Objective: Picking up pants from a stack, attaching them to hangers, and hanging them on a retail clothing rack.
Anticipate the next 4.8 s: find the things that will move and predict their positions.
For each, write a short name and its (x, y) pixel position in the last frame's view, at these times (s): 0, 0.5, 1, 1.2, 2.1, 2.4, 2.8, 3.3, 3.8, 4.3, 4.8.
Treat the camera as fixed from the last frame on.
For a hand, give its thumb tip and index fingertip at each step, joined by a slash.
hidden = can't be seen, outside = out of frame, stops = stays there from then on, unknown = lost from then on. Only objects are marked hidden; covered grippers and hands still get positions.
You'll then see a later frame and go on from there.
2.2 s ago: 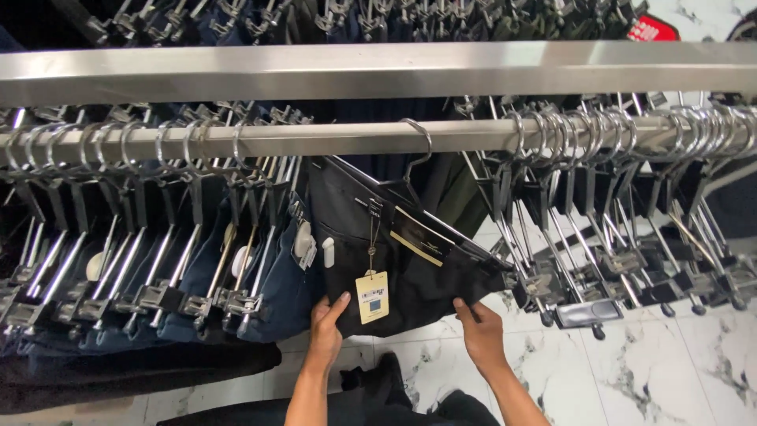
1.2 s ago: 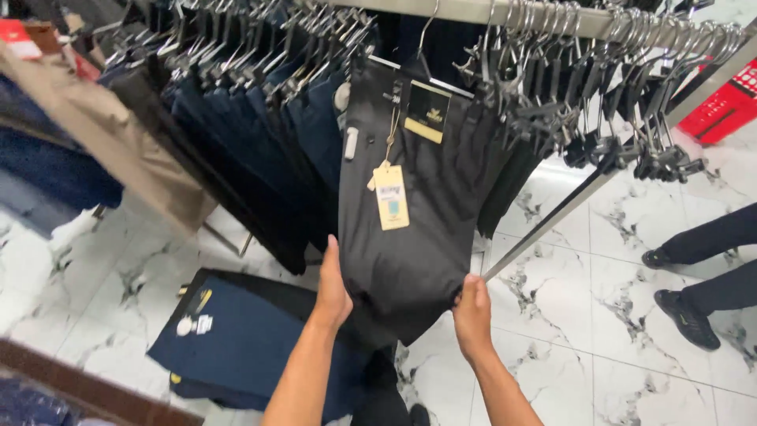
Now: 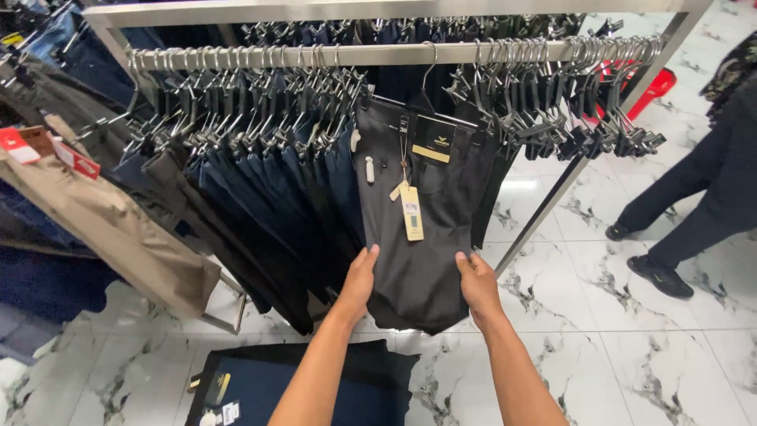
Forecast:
black pants on a clip hanger: (416, 219) (424, 215) (429, 203) (427, 201) (423, 213) (421, 221) (412, 224) (406, 234) (412, 237) (410, 235) (410, 246)
left hand: (382, 241)/(379, 241) (376, 222)/(393, 228) (375, 211)/(388, 219) (373, 215)/(382, 220) (401, 267)/(400, 272) (376, 264)/(388, 287) (360, 270)/(365, 292) (369, 310)/(368, 311) (356, 304)/(367, 319) (372, 338)/(385, 334) (365, 332)/(372, 353)
right hand: (459, 250)/(463, 252) (473, 244)/(474, 268) (483, 234)/(485, 257) (482, 238)/(476, 260) (452, 273)/(466, 292) (464, 273)/(457, 280) (460, 278)/(451, 299) (435, 316)/(441, 339) (453, 312)/(445, 331) (435, 340)/(447, 365) (446, 339)/(451, 370)

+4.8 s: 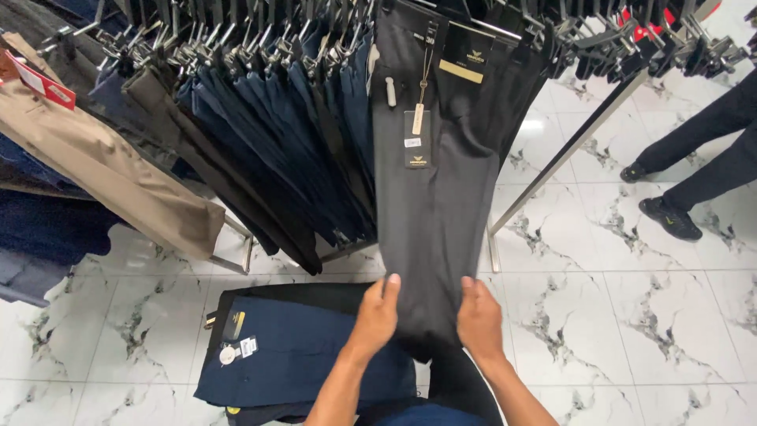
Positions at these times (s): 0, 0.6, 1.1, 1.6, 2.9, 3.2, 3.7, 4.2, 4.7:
black pants on a clip hanger: (435, 183) (428, 199) (439, 235) (440, 247) (385, 284) (382, 289) (353, 307) (377, 285) (375, 292)
left hand: (387, 274)/(394, 294) (383, 321)/(401, 330) (384, 332)/(382, 363) (420, 415)/(431, 403) outside outside outside outside outside
right hand: (472, 280)/(477, 311) (472, 323)/(483, 352) (492, 331)/(502, 365) (494, 396)/(476, 396) outside outside outside outside outside

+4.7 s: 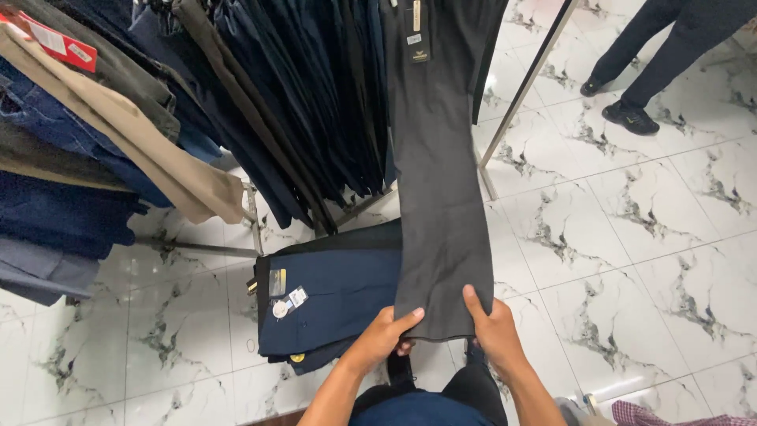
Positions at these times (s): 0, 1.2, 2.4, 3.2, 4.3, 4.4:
black pants on a clip hanger: (440, 148) (431, 146) (459, 105) (436, 68) outside outside
left hand: (423, 306)/(413, 327) (419, 298)/(412, 328) (475, 264)/(485, 285) (457, 202)/(468, 216) outside outside
right hand: (465, 287)/(472, 318) (466, 301)/(468, 332) (548, 238)/(563, 267) (521, 169)/(546, 182) (546, 21)/(532, 46) outside/(546, 16)

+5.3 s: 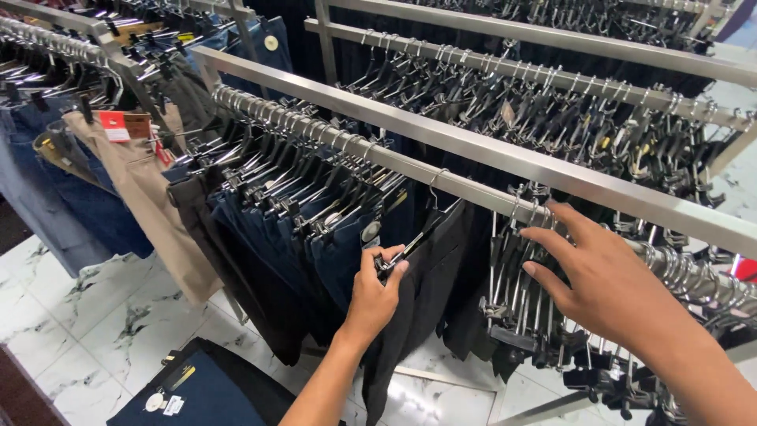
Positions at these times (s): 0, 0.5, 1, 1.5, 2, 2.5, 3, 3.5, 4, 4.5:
black pants on a clip hanger: (420, 290) (380, 277) (377, 254) (373, 255) (367, 250) (390, 246) stops
empty black clip hanger: hidden hidden hidden hidden hidden (486, 253) (479, 236) (471, 238) (420, 224) (379, 206)
left hand: (403, 266)/(392, 258) (363, 243)/(347, 237) (377, 239)/(376, 203) (358, 222)/(373, 198) (354, 218)/(366, 204) (448, 248)/(436, 223) (448, 261)/(452, 246) (468, 277)/(457, 276) (401, 250)/(386, 232) (367, 244)/(344, 226)
right hand: (528, 273)/(524, 232) (462, 259)/(453, 221) (488, 152)/(514, 154) (487, 155)/(517, 166) (525, 176)/(551, 163) (551, 188)/(588, 168) (555, 184)/(590, 165) (555, 182)/(591, 166) (554, 185)/(589, 165) (556, 185)/(585, 161)

